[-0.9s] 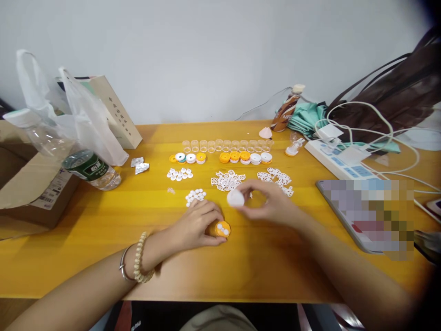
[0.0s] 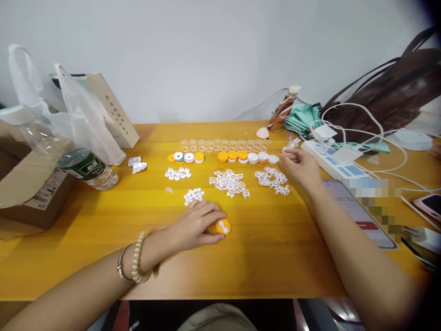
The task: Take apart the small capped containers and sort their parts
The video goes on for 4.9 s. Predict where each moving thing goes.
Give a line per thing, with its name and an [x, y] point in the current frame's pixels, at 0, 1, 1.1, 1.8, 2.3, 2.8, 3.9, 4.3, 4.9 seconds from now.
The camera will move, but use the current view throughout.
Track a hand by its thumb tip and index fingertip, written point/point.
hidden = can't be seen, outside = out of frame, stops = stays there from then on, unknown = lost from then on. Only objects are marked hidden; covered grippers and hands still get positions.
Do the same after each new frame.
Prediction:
left hand: [223, 237]/[227, 219] [221, 230]/[226, 222] [221, 227]/[226, 222] [221, 225]/[221, 225] [220, 226]/[220, 224] [224, 232]/[222, 230] [209, 204]/[213, 201] [222, 224]/[225, 221] [226, 225]/[224, 223]
right hand: [279, 155]/[281, 152] [229, 230]/[225, 220] [229, 230]/[225, 220] [230, 232]/[225, 222] [229, 232]/[224, 223] [230, 233]/[225, 223] [230, 229]/[224, 221] [227, 229]/[230, 222] [227, 229]/[230, 222]

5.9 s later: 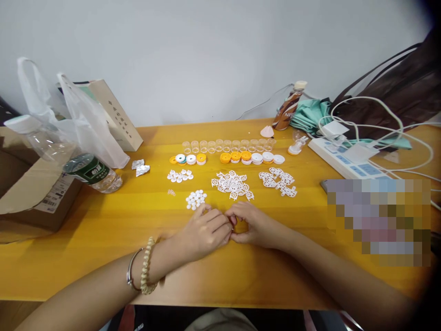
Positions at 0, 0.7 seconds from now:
left hand: [230, 230]/[230, 228] [207, 204]/[205, 204]

